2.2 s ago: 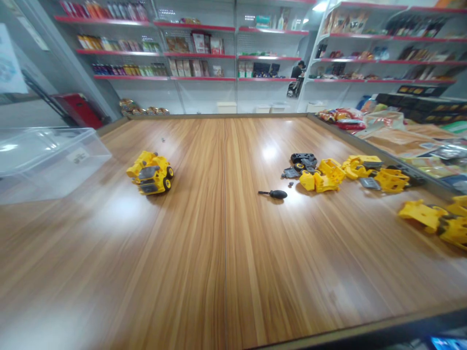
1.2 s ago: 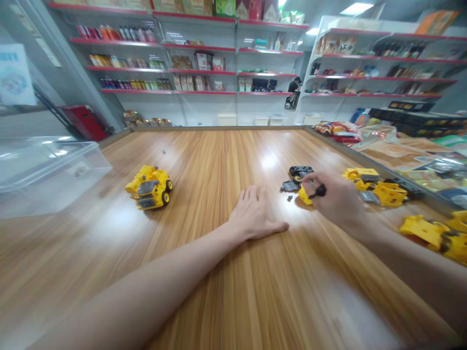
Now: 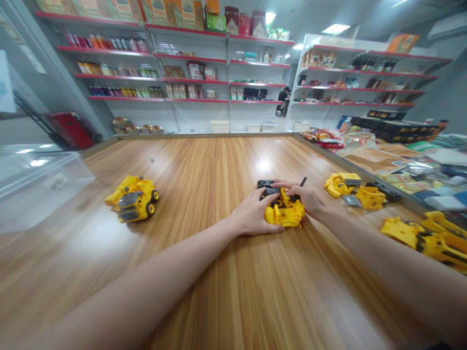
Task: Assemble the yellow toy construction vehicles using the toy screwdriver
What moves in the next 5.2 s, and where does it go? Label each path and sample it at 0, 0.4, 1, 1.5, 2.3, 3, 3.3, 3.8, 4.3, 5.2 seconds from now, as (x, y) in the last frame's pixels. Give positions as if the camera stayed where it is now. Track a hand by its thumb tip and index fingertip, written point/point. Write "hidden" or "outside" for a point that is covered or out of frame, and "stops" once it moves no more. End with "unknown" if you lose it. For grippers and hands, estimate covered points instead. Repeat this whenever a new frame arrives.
black toy screwdriver: (298, 191) (260, 222) (265, 186) (258, 202) (257, 210) (255, 209) (256, 206) (256, 213) (253, 210) (260, 201)
black toy chassis: (266, 184) (226, 206) (229, 209) (230, 210) (208, 185) (208, 192) (209, 192) (214, 195) stops
black and yellow toy wheel: hidden hidden hidden hidden hidden (238, 230) (238, 230) (238, 229) (233, 223) (238, 197)
yellow toy mixer drum: (271, 215) (214, 264) (196, 271) stops
yellow toy truck body: (289, 216) (242, 262) (236, 267) stops
yellow open toy frame: (287, 196) (247, 231) (256, 242) stops
ridged gray toy panel: (271, 192) (230, 219) (231, 223) (231, 223) (235, 225) (235, 221) (229, 221) (229, 221) (229, 221) hidden
left hand: (284, 232)/(281, 195) (237, 284)/(241, 225) (214, 182)/(215, 187) (225, 216)/(234, 205) (206, 182)/(216, 182) (210, 186)/(216, 186) (209, 187)/(217, 187) (210, 185)/(223, 189) (209, 184)/(219, 196) (214, 187)/(217, 181)
right hand: (288, 193)/(273, 186) (244, 228)/(230, 218) (249, 188)/(246, 187) (239, 202)/(242, 207) (234, 216)/(232, 216) (233, 211)/(237, 217) (236, 208)/(238, 212) (238, 228)/(240, 224) (232, 224)/(235, 216) (237, 203)/(238, 190)

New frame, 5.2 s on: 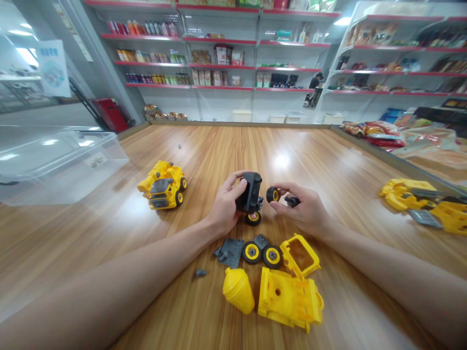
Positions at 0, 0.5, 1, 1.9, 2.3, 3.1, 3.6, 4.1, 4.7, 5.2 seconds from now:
black toy screwdriver: (292, 201) (292, 201) (295, 199) (288, 191) (292, 188) (290, 195) (286, 196) (283, 197) (282, 201) (288, 197)
black toy chassis: (250, 193) (254, 203) (259, 206) (274, 209) (265, 201) (254, 195) (250, 190) (249, 185) (255, 179) (251, 180)
black and yellow toy wheel: (273, 195) (272, 190) (275, 188) (267, 195) (258, 192) (261, 195) (259, 192) (254, 192) (248, 189) (266, 192)
left hand: (250, 182)/(252, 175) (257, 188)/(256, 185) (263, 193)/(255, 190) (271, 211)/(266, 193) (263, 206)/(265, 187) (254, 202)/(265, 188) (251, 198)/(254, 173) (246, 195)/(257, 179) (257, 187)/(259, 180) (261, 198)/(261, 187)
right hand: (273, 203)/(272, 187) (276, 199)/(270, 183) (280, 196)/(271, 183) (294, 188)/(286, 181) (286, 192)/(286, 182) (281, 202)/(284, 191) (282, 200)/(280, 192) (276, 201)/(274, 192) (271, 203)/(270, 196) (277, 196)/(274, 193)

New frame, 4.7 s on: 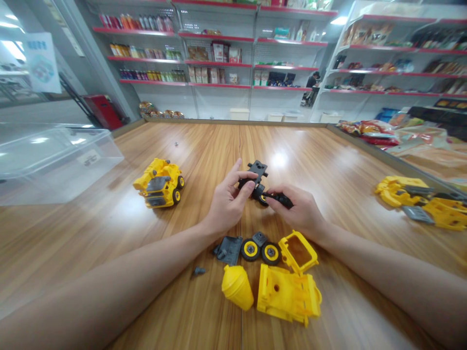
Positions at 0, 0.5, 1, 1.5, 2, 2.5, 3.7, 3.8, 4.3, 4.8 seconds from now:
black toy chassis: (253, 177) (250, 178) (246, 187) (248, 188) (249, 190) (250, 190) (256, 188) (256, 188) (240, 180) (243, 185)
black and yellow toy wheel: (247, 187) (265, 190) (261, 198) (261, 198) (262, 198) (262, 198) (265, 199) (265, 199) (252, 192) (252, 198)
left hand: (255, 185)/(258, 177) (259, 195)/(259, 184) (267, 199)/(266, 192) (268, 200)/(265, 195) (266, 207)/(267, 194) (266, 206)/(265, 193) (266, 207)/(264, 191) (266, 207)/(264, 191) (254, 191)/(254, 183) (237, 176)/(256, 182)
right hand: (270, 200)/(268, 193) (275, 194)/(273, 190) (272, 203)/(268, 198) (270, 207)/(267, 202) (271, 205)/(269, 205) (270, 206)/(269, 205) (269, 205)/(270, 209) (269, 206)/(270, 210) (274, 199)/(270, 195) (268, 204)/(266, 199)

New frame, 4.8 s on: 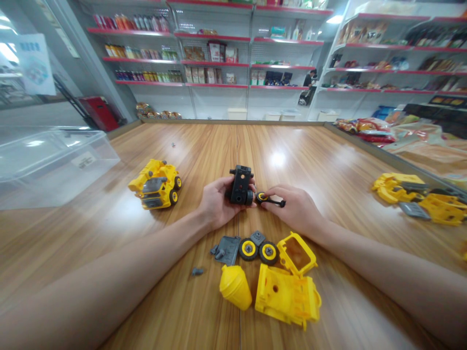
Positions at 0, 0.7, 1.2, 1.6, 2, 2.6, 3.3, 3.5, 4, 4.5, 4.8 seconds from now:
black toy screwdriver: (276, 202) (277, 201) (292, 191) (292, 193) (288, 195) (284, 202) (285, 202) (284, 202) (281, 203) stops
black and yellow toy wheel: (250, 197) (260, 197) (270, 180) (268, 182) (265, 186) (261, 193) (260, 199) stops
left hand: (234, 176)/(253, 181) (238, 187)/(254, 175) (255, 191)/(255, 185) (261, 195)/(259, 190) (259, 194)/(258, 190) (260, 193)/(258, 185) (263, 197)/(259, 191) (262, 197)/(259, 192) (260, 192)/(258, 190) (261, 195)/(258, 195) (263, 197)/(258, 194)
right hand: (266, 203)/(264, 198) (267, 200)/(265, 196) (277, 187)/(274, 179) (276, 189)/(272, 181) (271, 195)/(269, 187) (266, 203)/(266, 195) (273, 201)/(270, 202) (272, 203)/(268, 201) (270, 204)/(265, 200) (269, 205)/(268, 206) (270, 207)/(267, 205)

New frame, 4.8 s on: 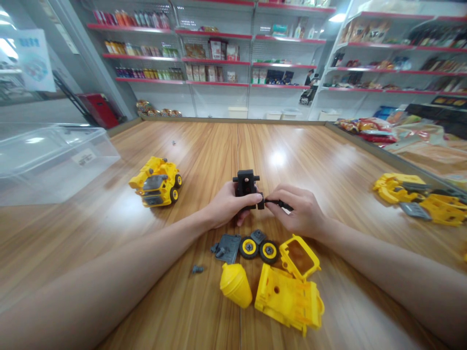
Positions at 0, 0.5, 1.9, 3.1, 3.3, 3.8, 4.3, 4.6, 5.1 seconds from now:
black toy screwdriver: (282, 204) (280, 205) (280, 205) (276, 222) (278, 220) (280, 224) (283, 207) (283, 195) (293, 195)
black toy chassis: (247, 189) (248, 189) (251, 190) (242, 183) (241, 183) (242, 187) (243, 191) (246, 194) (250, 200)
black and yellow toy wheel: (260, 201) (261, 203) (262, 205) (257, 194) (257, 193) (255, 199) (256, 200) (259, 202) (263, 212)
black and yellow toy wheel: (269, 251) (269, 251) (269, 251) (269, 251) (269, 251) (271, 238) (270, 212) (265, 191) (269, 184)
small gray square piece: (258, 236) (258, 236) (258, 236) (256, 233) (257, 227) stops
left hand: (264, 196)/(259, 193) (265, 196)/(260, 193) (267, 199)/(262, 196) (257, 184)/(253, 186) (256, 183)/(253, 186) (246, 173)/(251, 181) (250, 178)/(251, 176) (252, 180)/(252, 180) (259, 188)/(262, 182)
right hand: (271, 206)/(268, 204) (271, 206)/(270, 209) (268, 205)/(269, 212) (262, 237)/(257, 230) (263, 239)/(260, 226) (269, 254)/(265, 234) (266, 214)/(266, 209) (269, 195)/(262, 182) (275, 194)/(274, 185)

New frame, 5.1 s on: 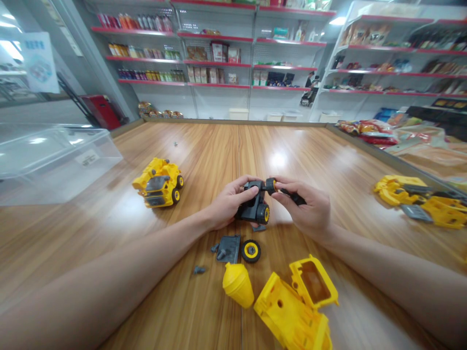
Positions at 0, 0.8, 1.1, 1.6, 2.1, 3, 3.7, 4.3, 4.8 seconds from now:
black toy screwdriver: (294, 196) (294, 197) (292, 193) (291, 196) (287, 198) (285, 204) (273, 218) (287, 196) (288, 194)
black and yellow toy wheel: (264, 213) (262, 212) (263, 212) (263, 215) (262, 215) (260, 212) (256, 204) (258, 219) (255, 220)
black and yellow toy wheel: (271, 186) (269, 187) (269, 187) (268, 189) (263, 192) (262, 188) (257, 182) (264, 194) (263, 196)
right hand: (276, 196)/(275, 187) (275, 195)/(272, 190) (275, 192)/(273, 192) (272, 199)/(272, 189) (269, 201)/(267, 190) (272, 216)/(271, 215) (260, 227)/(254, 223) (270, 198)/(269, 196) (271, 199)/(272, 197)

